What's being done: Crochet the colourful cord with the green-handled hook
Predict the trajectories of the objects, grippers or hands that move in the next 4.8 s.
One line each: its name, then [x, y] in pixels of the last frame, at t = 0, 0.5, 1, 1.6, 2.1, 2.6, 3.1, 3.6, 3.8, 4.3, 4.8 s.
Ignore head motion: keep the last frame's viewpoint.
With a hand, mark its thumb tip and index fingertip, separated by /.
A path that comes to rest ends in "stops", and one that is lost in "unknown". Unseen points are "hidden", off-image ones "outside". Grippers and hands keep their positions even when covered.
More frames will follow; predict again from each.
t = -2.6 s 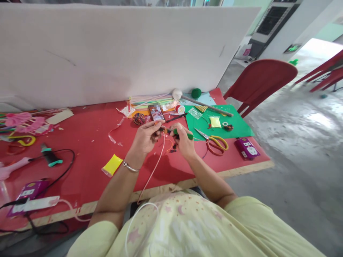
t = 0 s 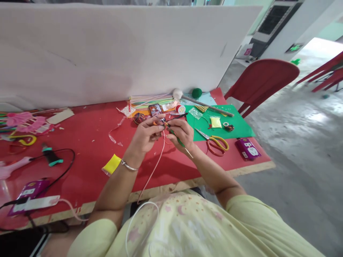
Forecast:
green-handled crochet hook: [177, 140] [187, 127] [180, 134] [181, 139] [182, 138] [185, 137] [185, 137] [190, 135] [192, 135] [194, 137] [195, 138]
colourful crocheted cord: [167, 127] [169, 137] [166, 134] [168, 135] [168, 136] [171, 134] [172, 132] [169, 136] [169, 135] [169, 139] [174, 137]
left hand: [165, 128]/[164, 117] [161, 135]/[166, 128] [168, 129]/[166, 116] [169, 129]/[168, 121] [166, 125]/[166, 120] [172, 125]/[169, 119] [172, 128]/[171, 120] [169, 130]/[170, 122] [168, 130]/[169, 123] [167, 132]/[171, 128] [173, 133]/[175, 126]
right hand: [166, 138]/[166, 131] [175, 126]/[172, 134] [174, 125]/[167, 134] [176, 131]/[169, 134] [177, 130]/[169, 135] [181, 129]/[172, 133] [185, 137]/[172, 133] [182, 141]/[175, 132] [183, 142]/[176, 133] [184, 142]/[178, 136] [185, 143]/[180, 136]

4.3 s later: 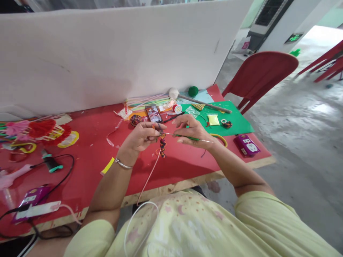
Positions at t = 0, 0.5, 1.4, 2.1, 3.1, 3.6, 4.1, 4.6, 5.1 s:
green-handled crochet hook: [187, 137] [189, 138] [191, 140] [190, 139] [188, 143] [185, 145] [189, 143] [192, 141] [188, 145]
colourful crocheted cord: [162, 141] [168, 139] [166, 141] [170, 138] [170, 141] [170, 142] [167, 142] [168, 144] [166, 142]
left hand: [160, 134]/[164, 129] [166, 135]/[168, 127] [164, 135]/[167, 129] [169, 133]/[168, 126] [169, 132]/[171, 126] [169, 134]/[169, 127] [168, 133]/[168, 127] [167, 136]/[169, 131] [165, 134]/[167, 129]

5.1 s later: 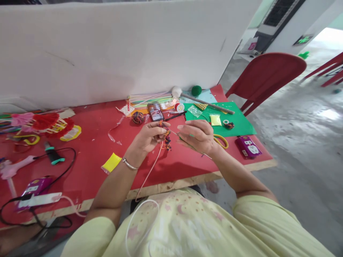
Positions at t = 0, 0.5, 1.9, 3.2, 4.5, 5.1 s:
green-handled crochet hook: [189, 143] [192, 134] [188, 144] [195, 135] stops
colourful crocheted cord: [167, 139] [176, 134] [166, 143] [171, 140] stops
left hand: [167, 132]/[169, 126] [174, 130]/[173, 121] [169, 134]/[170, 129] [172, 133]/[172, 129] [171, 129]/[169, 128] [171, 129]/[169, 129]
right hand: [177, 141]/[176, 136] [183, 125]/[176, 133] [175, 147]/[178, 139] [188, 127]/[181, 136] stops

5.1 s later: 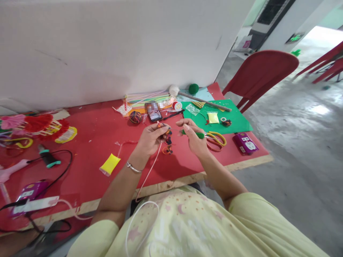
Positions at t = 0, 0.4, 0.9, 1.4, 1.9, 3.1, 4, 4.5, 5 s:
green-handled crochet hook: [193, 133] [192, 134] [193, 134] [192, 134] [187, 137] [185, 135] [183, 137] [181, 137] [181, 128]
left hand: [170, 128]/[168, 127] [170, 127]/[168, 128] [170, 127]/[167, 128] [170, 127]/[167, 128] [171, 129]/[168, 129] [169, 129]/[168, 123] [169, 133]/[167, 119] [166, 131]/[164, 119] [167, 133]/[168, 123]
right hand: [184, 125]/[178, 134] [184, 126]/[178, 136] [185, 125]/[178, 135] [184, 126]/[177, 135] [180, 129]/[174, 136] [180, 127]/[173, 135] [175, 128]/[171, 135] [175, 128]/[170, 136] [181, 119]/[169, 132]

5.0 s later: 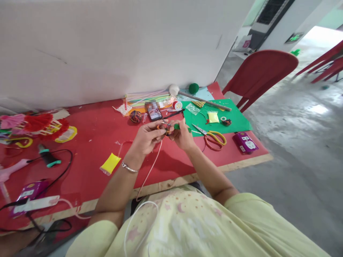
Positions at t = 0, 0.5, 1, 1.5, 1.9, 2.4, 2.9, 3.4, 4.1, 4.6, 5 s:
green-handled crochet hook: [181, 128] [185, 125] [187, 127] [178, 139] [187, 129] [183, 135] [177, 138] [180, 138] [184, 138] [192, 134] [183, 133]
colourful crocheted cord: [168, 131] [168, 136] [170, 137] [166, 128] [171, 138] [166, 134] [166, 130] [165, 135] [163, 136] [164, 137] [168, 135]
left hand: [168, 132]/[169, 123] [165, 133]/[167, 124] [166, 133]/[167, 124] [165, 130]/[165, 125] [166, 137]/[166, 132] [169, 130]/[166, 122] [170, 128]/[166, 122] [166, 129]/[162, 120] [163, 130]/[162, 125] [165, 134]/[166, 128] [169, 130]/[164, 118]
right hand: [181, 119]/[169, 131] [177, 122]/[172, 132] [176, 123]/[173, 133] [166, 137]/[165, 132] [177, 128]/[173, 135] [180, 127]/[170, 134] [174, 137]/[168, 133] unknown

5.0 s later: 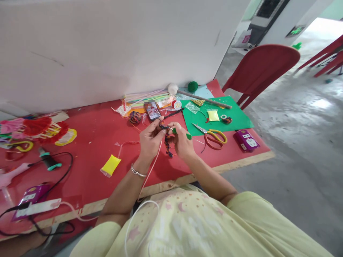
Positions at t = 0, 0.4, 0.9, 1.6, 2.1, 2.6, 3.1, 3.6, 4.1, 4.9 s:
green-handled crochet hook: [181, 133] [178, 136] [179, 135] [176, 140] [180, 138] [183, 139] [180, 139] [183, 140] [183, 141] [184, 144]
colourful crocheted cord: [167, 136] [162, 136] [162, 139] [166, 138] [166, 139] [165, 139] [161, 141] [165, 140] [160, 142] [164, 142]
left hand: [168, 131]/[162, 118] [163, 130]/[160, 120] [159, 127]/[158, 120] [166, 131]/[160, 117] [162, 132]/[158, 119] [165, 134]/[160, 120] [162, 135]/[158, 119] [162, 133]/[160, 120] [160, 134]/[160, 118] [162, 133]/[162, 120]
right hand: [176, 123]/[168, 127] [171, 127]/[164, 131] [172, 126]/[166, 133] [171, 132]/[166, 135] [177, 136]/[167, 137] [181, 139]/[167, 139] [173, 145]/[165, 138] [176, 146]/[167, 136] [174, 149]/[167, 137] [170, 144]/[170, 139]

